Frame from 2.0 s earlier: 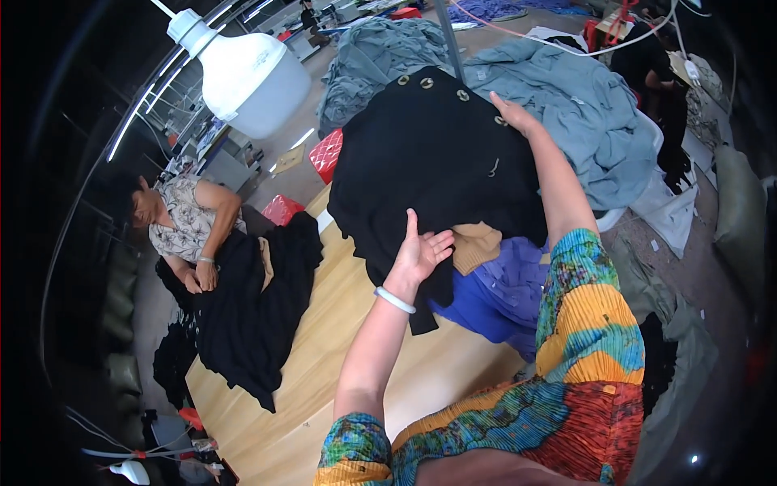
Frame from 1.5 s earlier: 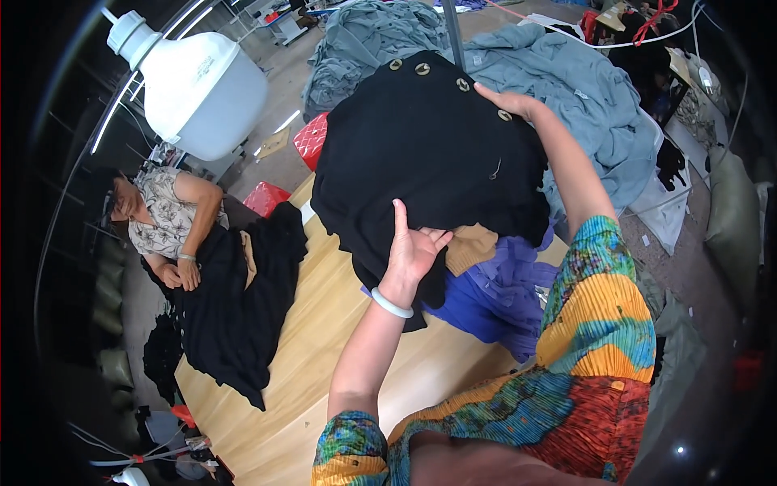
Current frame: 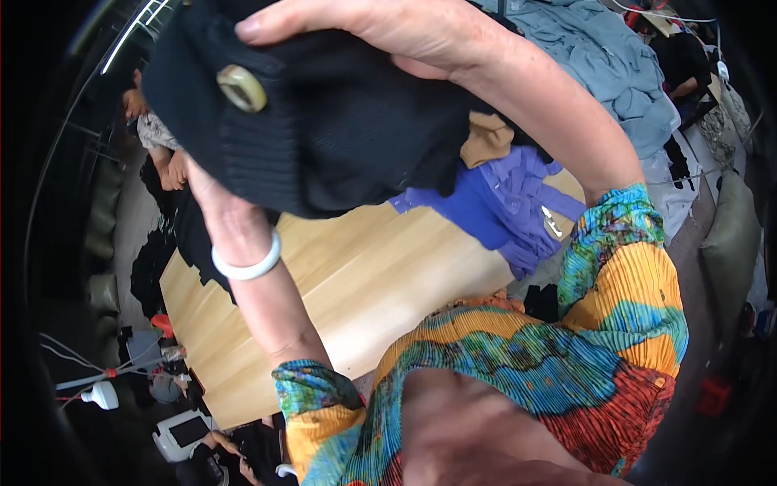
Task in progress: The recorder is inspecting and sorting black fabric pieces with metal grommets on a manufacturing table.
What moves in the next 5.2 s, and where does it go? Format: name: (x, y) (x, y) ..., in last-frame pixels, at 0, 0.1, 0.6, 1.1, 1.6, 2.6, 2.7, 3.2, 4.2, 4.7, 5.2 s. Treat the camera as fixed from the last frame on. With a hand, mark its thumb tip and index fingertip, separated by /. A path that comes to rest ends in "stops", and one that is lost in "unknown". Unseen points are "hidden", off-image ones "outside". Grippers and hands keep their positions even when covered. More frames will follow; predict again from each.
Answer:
black buttoned cardigan: (328, 109) (279, 165) (295, 277) (345, 281) (335, 291) (325, 283) (323, 285) (310, 291) (334, 270) (332, 267) (316, 282)
black buttoned cardigan: hidden hidden hidden (385, 346) (394, 310) stops
left hand: (186, 113)/(224, 68) (165, 166)/(198, 123) (205, 230)/(233, 224) (299, 294)/(299, 288) (310, 333)/(316, 341) (271, 291)/(278, 295) (272, 298)/(279, 301) (301, 319)/(307, 322) (313, 320)/(312, 332) (329, 335)/(322, 336) (315, 341)/(307, 345)
right hand: (256, 21)/(241, 34) (188, 97)/(183, 105) (286, 285)/(274, 260) (327, 356)/(337, 342) (400, 316)/(385, 287) (321, 347)/(319, 342) (327, 355)/(324, 351) (318, 341)/(317, 335) (325, 322)/(328, 312) (327, 331)/(332, 324) (322, 333)/(323, 333)

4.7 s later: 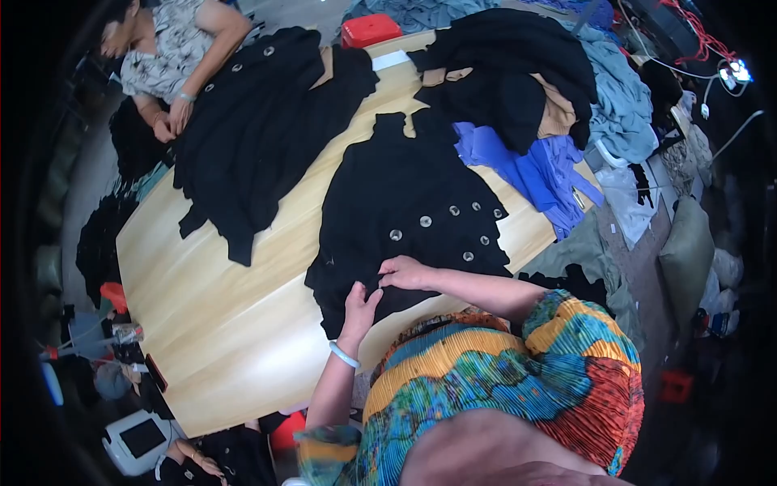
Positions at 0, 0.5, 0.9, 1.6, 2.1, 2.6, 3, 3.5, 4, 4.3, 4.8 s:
black buttoned cardigan: (401, 207) (389, 218) (390, 219) (381, 228) (391, 230) (391, 227) (391, 228) (390, 227) (392, 226) (392, 232) (393, 225)
left hand: (382, 291)/(372, 293) (367, 297)/(356, 302) (345, 296)/(342, 290) (303, 322)/(302, 298) (360, 309)/(354, 312) (382, 275)/(368, 273) (381, 267)/(374, 266) (384, 276)/(380, 267) (380, 279)/(379, 265) (374, 283)/(373, 269) (394, 258)/(384, 249)
right hand: (381, 285)/(381, 279) (380, 286)/(377, 288) (356, 295)/(359, 287) (462, 213)/(454, 202) (426, 262)/(415, 251) (404, 286)/(402, 282) (399, 275)/(392, 272) (395, 275)/(395, 268) (398, 273)/(395, 271) (390, 281)/(386, 277) (415, 270)/(410, 267)

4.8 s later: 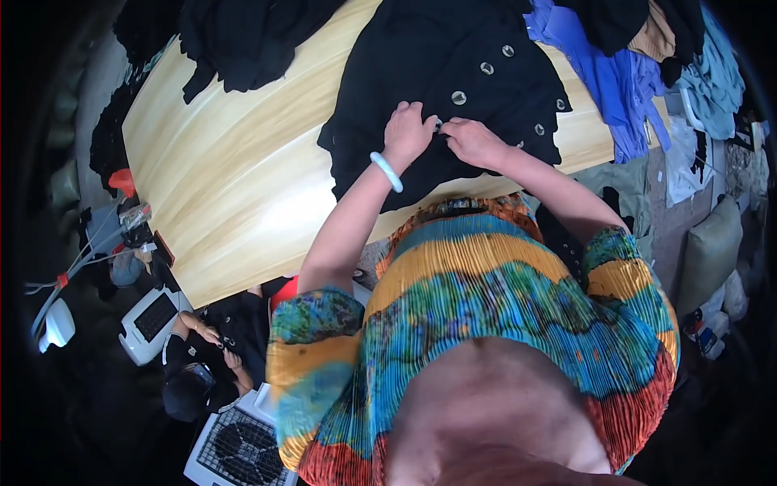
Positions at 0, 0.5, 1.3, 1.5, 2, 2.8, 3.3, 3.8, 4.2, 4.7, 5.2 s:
black buttoned cardigan: (435, 83) (436, 83) (437, 83) (438, 84) (440, 95) (448, 80) (447, 78) (449, 78) (451, 76) (446, 81) (443, 80)
left hand: (429, 120)/(419, 109) (433, 124)/(419, 119) (432, 137)/(422, 123) (428, 135)/(423, 128) (414, 147)/(413, 143) (446, 115)/(440, 108) (450, 123)/(439, 102) (449, 110)/(441, 101) (455, 127)/(448, 108) (446, 124)/(451, 110) (455, 116)/(448, 96)
right hand: (451, 140)/(446, 135) (447, 137)/(443, 131) (443, 133)/(445, 127) (445, 135)/(444, 130) (432, 146)/(429, 137) (463, 133)/(457, 127) (463, 131)/(459, 124) (461, 131)/(459, 123) (463, 127)/(466, 119) (466, 132)/(463, 126) (462, 120)/(464, 119)

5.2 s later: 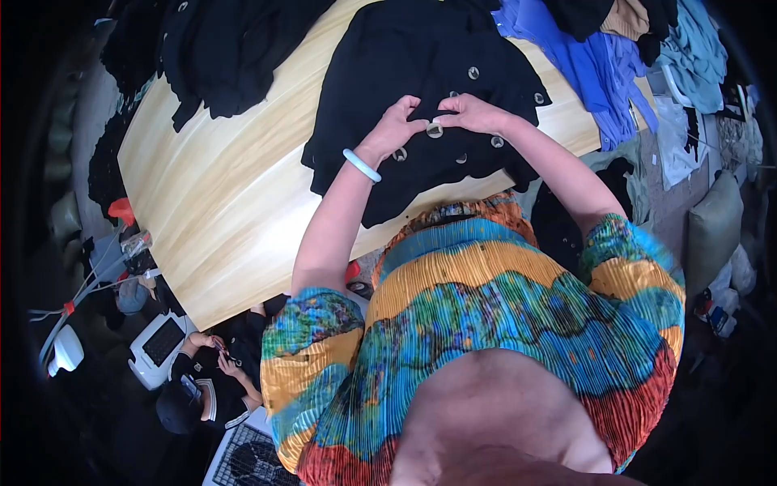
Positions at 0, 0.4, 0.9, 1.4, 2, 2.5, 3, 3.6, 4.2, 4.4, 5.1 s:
black buttoned cardigan: (415, 87) (417, 86) (420, 84) (414, 87) (417, 86) (417, 87) (416, 81) (421, 75) (422, 76) (425, 75) (421, 101)
left hand: (430, 122)/(422, 103) (436, 109)/(427, 94) (441, 101)/(435, 101) (451, 119)/(439, 106) (443, 115)/(439, 105) (452, 122)/(451, 117) (474, 90)/(462, 85) (472, 86)/(462, 84) (479, 95)/(476, 91) (485, 100)/(486, 101) (389, 163)/(365, 157)
right hand: (438, 125)/(440, 124) (481, 122)/(479, 119) (462, 116)/(455, 110) (460, 112)/(460, 105) (465, 108)/(461, 107) (473, 120)/(473, 114) (500, 106)/(495, 100) (491, 88)/(490, 80) (498, 96)/(493, 93) (502, 99)/(501, 99) (526, 103)/(530, 94)

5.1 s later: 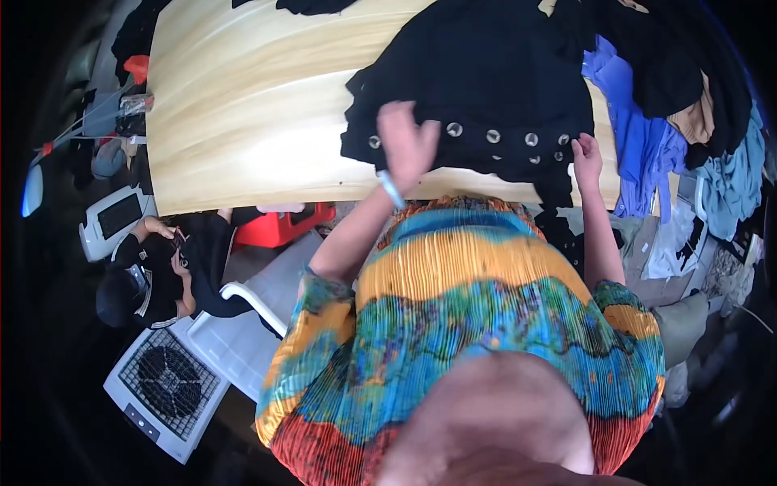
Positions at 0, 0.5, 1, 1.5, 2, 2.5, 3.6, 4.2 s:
black buttoned cardigan: (480, 87) (459, 91) (525, 95) (685, 472) (661, 393) (577, 238) stops
black buttoned cardigan: (516, 165) (516, 165) (516, 165) (516, 165) (516, 165) (516, 165) (477, 98) (481, 89)
left hand: (430, 125)/(411, 108) (361, 107)/(365, 103) (460, 148)/(461, 143) (547, 160)/(548, 160) (505, 129)/(501, 127) (406, 123)/(400, 123) (404, 123)/(399, 124) (397, 92)/(393, 97)
right hand: (572, 139)/(578, 133) (441, 149)/(447, 131) (459, 156)/(480, 126) (677, 352)/(683, 339) (678, 432)/(677, 432) (615, 234)/(625, 227) (490, 145)/(492, 121) (489, 120)/(480, 108)

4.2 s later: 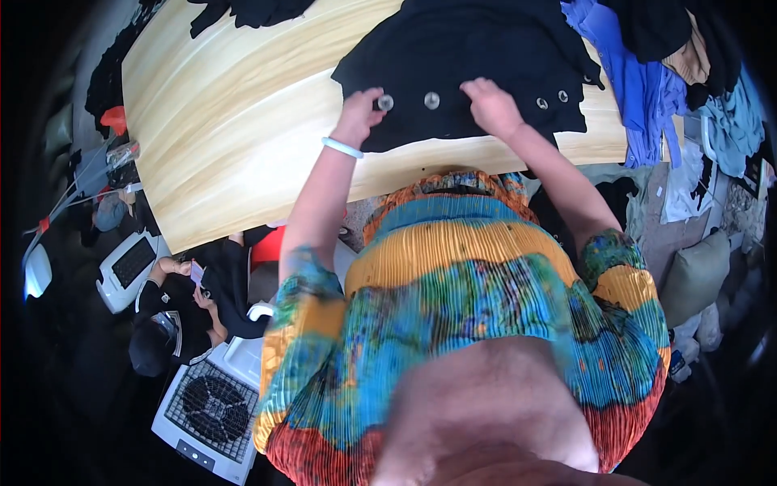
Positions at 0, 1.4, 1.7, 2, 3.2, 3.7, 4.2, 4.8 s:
left hand: (383, 82)/(379, 88) (357, 68)/(365, 71) (353, 71)/(360, 75) (360, 82)/(363, 82) (370, 113)/(375, 96) (373, 115)/(367, 104) (374, 110)/(381, 93) (330, 62)/(341, 51)
right hand: (482, 94)/(471, 83) (362, 144)/(363, 140) (364, 139)/(366, 134) (374, 97)/(378, 86) (380, 108)/(382, 101) (390, 108)/(397, 108) (386, 98)/(384, 106) (519, 153)/(528, 140)

